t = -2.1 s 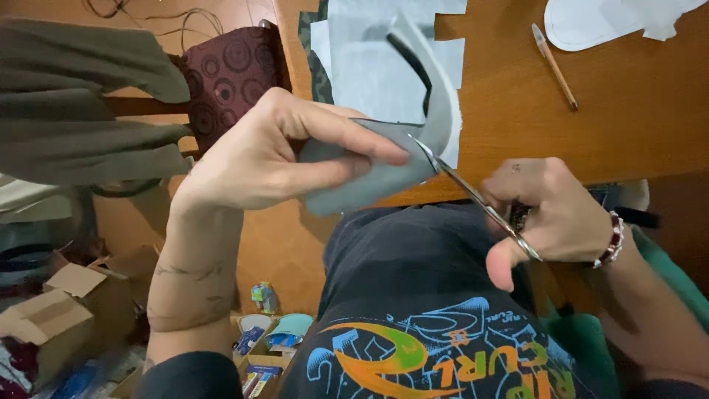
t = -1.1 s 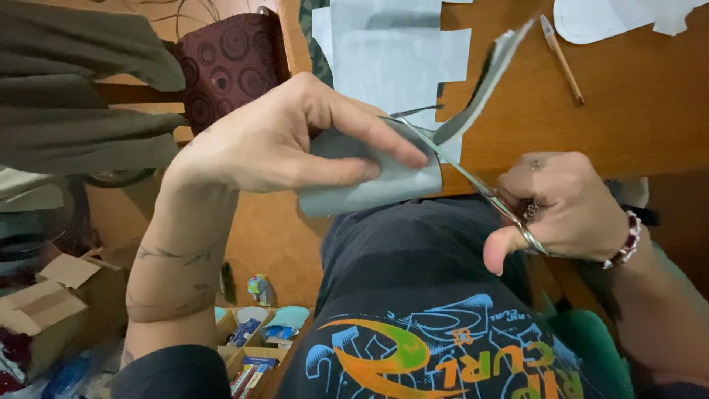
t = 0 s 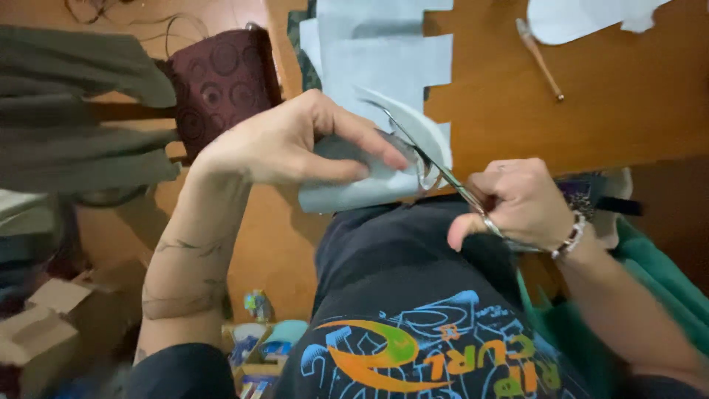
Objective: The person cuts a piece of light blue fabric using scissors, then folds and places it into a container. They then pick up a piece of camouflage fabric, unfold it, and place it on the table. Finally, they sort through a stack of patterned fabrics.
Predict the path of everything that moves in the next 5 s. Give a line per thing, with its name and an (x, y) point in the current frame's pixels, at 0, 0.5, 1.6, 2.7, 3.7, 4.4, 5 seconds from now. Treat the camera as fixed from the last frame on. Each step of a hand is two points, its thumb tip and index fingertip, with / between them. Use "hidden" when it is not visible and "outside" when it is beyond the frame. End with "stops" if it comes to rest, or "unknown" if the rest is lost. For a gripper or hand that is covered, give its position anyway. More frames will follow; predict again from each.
metal scissors: (445, 175) (519, 176) (427, 354) (381, 153) (384, 82) (378, 88) (378, 88)
oval light blue fabric piece: (363, 184) (412, 162) (198, 288) (263, 94) outside (314, 0) (329, 21)
long light blue fabric offcut: (421, 127) (478, 100) stops
camouflage and white fabric scrap bundle: hidden hidden hidden (413, 143) (413, 143) (413, 143) (407, 170)
left hand: (371, 175)/(404, 168) (394, 164)/(412, 150) (261, 140)/(288, 85) (295, 84)/(289, 64) outside outside (351, 13)/outside
right hand: (452, 246)/(498, 211) (401, 170)/(451, 164) (383, 259)/(397, 294) (342, 123)/(355, 143) (362, 101)/(370, 104) (376, 104)/(385, 122) (421, 182)/(436, 188)

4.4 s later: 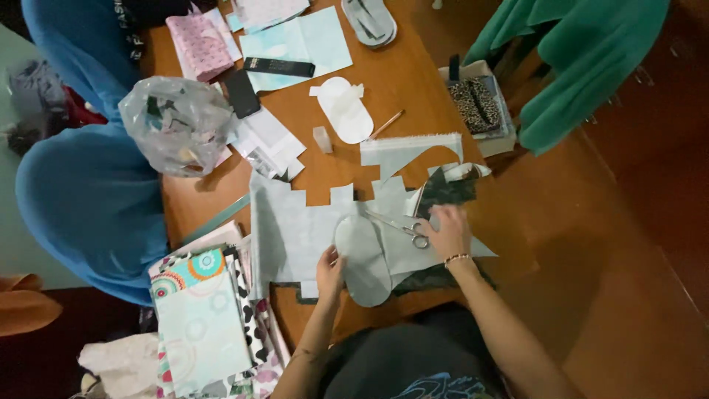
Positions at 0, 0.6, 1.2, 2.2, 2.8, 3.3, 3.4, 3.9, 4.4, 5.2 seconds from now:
metal scissors: (401, 228) (401, 228) (401, 228) (401, 228) (401, 228) (401, 228) (401, 228) (407, 227) (419, 235) (495, 207)
oval light blue fabric piece: (362, 259) (369, 260) (399, 251) stops
long light blue fabric offcut: (408, 151) (408, 151) (421, 146) (439, 201) hidden hidden hidden hidden hidden hidden
camouflage and white fabric scrap bundle: (445, 186) (466, 194) (482, 201) (455, 200) (469, 226) (424, 257) (407, 261) (356, 247) (429, 157) (445, 171)
left hand: (344, 260)/(333, 248) (354, 260)/(333, 248) (422, 164)/(406, 144) (422, 209)/(425, 214) (461, 205)/(477, 220) (415, 234)/(441, 237) (392, 253)/(415, 249) (365, 231)/(364, 245) (438, 166)/(430, 164) (451, 178)/(438, 173)
right hand: (421, 220)/(432, 213) (474, 180)/(477, 165) (500, 175)/(498, 164) (468, 190)/(473, 175) (465, 208)/(469, 198) (430, 261)/(419, 255) (422, 275)/(410, 266) (422, 229)/(426, 227) (441, 240)/(442, 232) (500, 229)/(515, 231)

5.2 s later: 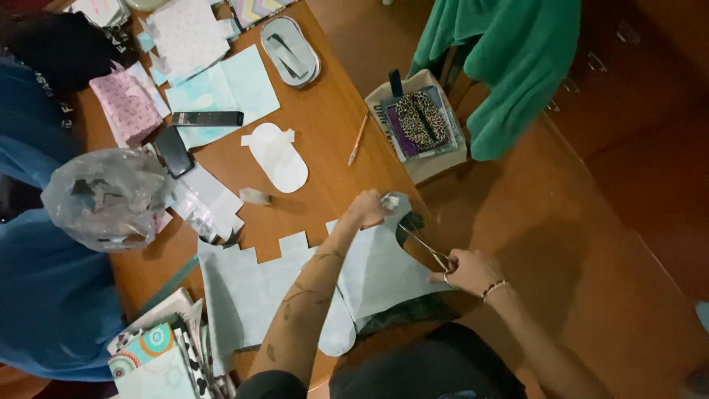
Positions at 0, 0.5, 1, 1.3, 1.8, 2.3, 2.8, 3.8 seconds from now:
metal scissors: (430, 249) (421, 237) (411, 235) (410, 234) (410, 242) (392, 304) (431, 277) (416, 249)
camouflage and white fabric scrap bundle: (389, 203) (385, 195) (383, 198) (383, 198) (385, 186) (401, 208) stops
large notched light blue fabric sheet: (277, 286) (277, 286) (277, 286) (277, 286) (277, 286) (289, 275) (333, 284) (333, 284)
large dark camouflage fabric sheet: (408, 311) (408, 311) (408, 311) (408, 311) (408, 311) (374, 322) (391, 233) (427, 282)
left hand: (394, 212)/(383, 205) (398, 215)/(384, 207) (391, 214)/(385, 206) (389, 212)/(383, 202) (391, 197)/(385, 195) (406, 221)/(396, 201) (389, 213)/(388, 206) (395, 213)/(393, 207)
right hand: (432, 277)/(451, 273) (429, 262)/(449, 247) (418, 258)/(439, 249) (418, 255)/(442, 249) (416, 264)/(434, 259) (403, 314)/(408, 301) (440, 300)/(442, 282) (436, 267)/(446, 269)

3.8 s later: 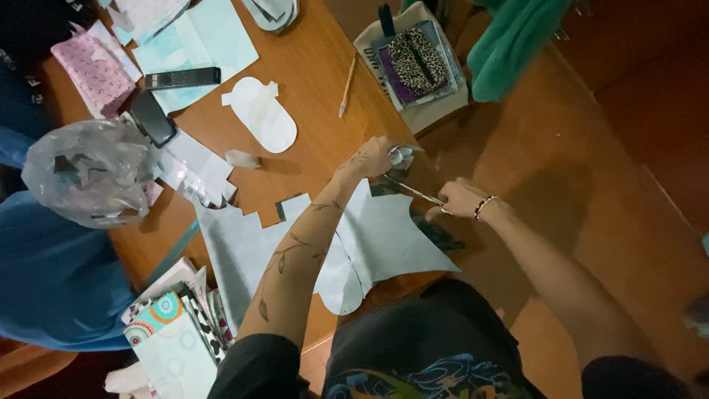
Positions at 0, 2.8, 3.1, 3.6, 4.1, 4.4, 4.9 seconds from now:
metal scissors: (419, 194) hidden (307, 145) (200, 160) (213, 168) (205, 172) (205, 172)
oval light blue fabric piece: (340, 279) (340, 279) (340, 279) (340, 279) (340, 279) (340, 279) (346, 249)
camouflage and white fabric scrap bundle: (399, 157) (69, 151) hidden hidden hidden hidden hidden
large dark camouflage fabric sheet: (432, 231) hidden (390, 177) stops
left hand: (395, 160)/(393, 155) (57, 153)/(51, 147) (173, 220)/(164, 207) (263, 278)/(269, 277) (279, 282)/(283, 278) (273, 282)/(278, 278) (326, 274)/(320, 266)

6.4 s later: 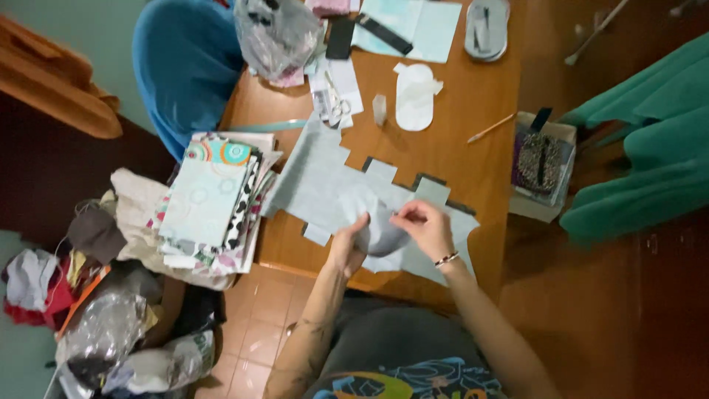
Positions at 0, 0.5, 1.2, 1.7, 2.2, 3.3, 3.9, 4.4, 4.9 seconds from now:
oval light blue fabric piece: (374, 222) (377, 222) (369, 199) (364, 205) (367, 209) (394, 255) (399, 252) (399, 248) (386, 228)
left hand: (371, 211)/(369, 209) (378, 216)/(376, 210) (367, 194)/(364, 210) (341, 195)/(357, 190) (343, 205)/(358, 200) (390, 245)/(396, 239) (395, 238)/(400, 233) (394, 233)/(399, 227) (377, 216)/(382, 212)
right hand: (390, 220)/(398, 215) (395, 222)/(412, 208) (377, 235)/(389, 228) (398, 244)/(396, 234) (421, 224)/(421, 218) (406, 237)/(404, 237) (405, 231)/(400, 230) (413, 222)/(408, 222) (410, 233)/(407, 235)

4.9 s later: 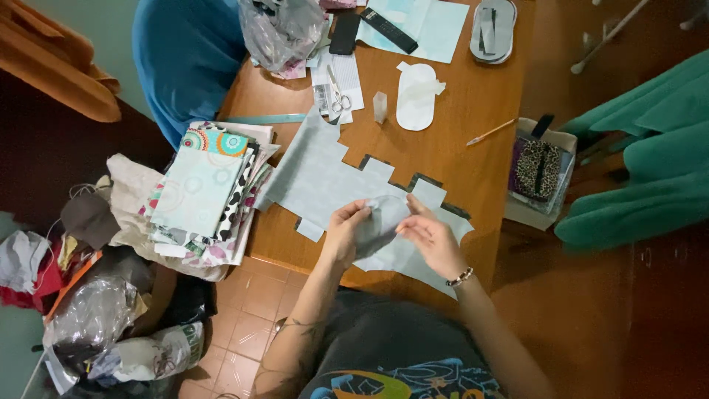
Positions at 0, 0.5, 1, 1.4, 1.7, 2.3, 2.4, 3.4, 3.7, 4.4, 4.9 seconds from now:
oval light blue fabric piece: (380, 224) (401, 221) (374, 219) (378, 218) (361, 214) (306, 168) (305, 165) (429, 208) (528, 223) (537, 156) (494, 118)
left hand: (371, 211)/(376, 207) (396, 236)/(393, 235) (384, 229)/(381, 225) (385, 231)/(379, 224) (362, 226)/(358, 221) (306, 181)/(303, 169) (301, 174)/(303, 161) (412, 229)/(417, 217) (484, 241)/(480, 238) (512, 180)/(508, 162) (483, 119)/(485, 123)
right hand: (403, 229)/(400, 231) (417, 197)/(418, 195) (400, 226)/(400, 224) (386, 233)/(385, 231) (373, 226)/(369, 224) (394, 102)/(393, 103) (400, 107)/(396, 107) (441, 184)/(442, 188) (573, 208)/(574, 188) (571, 130)/(563, 125) (526, 65)/(524, 55)

